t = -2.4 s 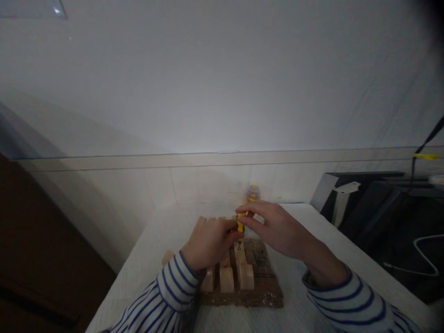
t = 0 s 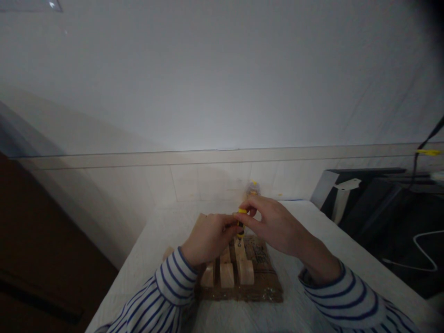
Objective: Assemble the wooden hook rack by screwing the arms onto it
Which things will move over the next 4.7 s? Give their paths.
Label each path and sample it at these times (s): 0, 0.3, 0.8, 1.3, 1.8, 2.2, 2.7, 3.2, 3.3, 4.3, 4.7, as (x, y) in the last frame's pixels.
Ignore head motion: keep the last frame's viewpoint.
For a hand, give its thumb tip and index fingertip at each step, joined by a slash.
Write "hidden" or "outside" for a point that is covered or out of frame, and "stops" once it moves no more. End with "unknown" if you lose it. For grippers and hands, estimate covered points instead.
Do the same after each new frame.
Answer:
right hand: (237, 214)/(242, 216) (240, 214)/(233, 206) (241, 213)/(234, 211) (238, 214)/(241, 214) (237, 215)/(240, 214) (242, 213)/(232, 209) (239, 215)/(237, 214) (238, 215)/(240, 216) (238, 214)/(240, 216) (241, 213)/(236, 212) (239, 215)/(239, 215)

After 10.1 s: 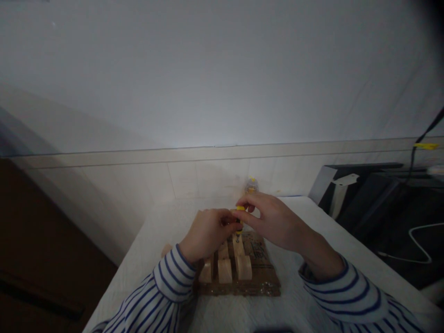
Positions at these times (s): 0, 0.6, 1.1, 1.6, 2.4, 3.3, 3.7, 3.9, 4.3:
right hand: (235, 213)/(236, 210) (239, 210)/(231, 209) (237, 212)/(235, 212) (237, 211)/(236, 212) (238, 211)/(230, 209) (236, 213)/(236, 213) (238, 211)/(232, 202) (239, 212)/(229, 209) (237, 213)/(235, 211)

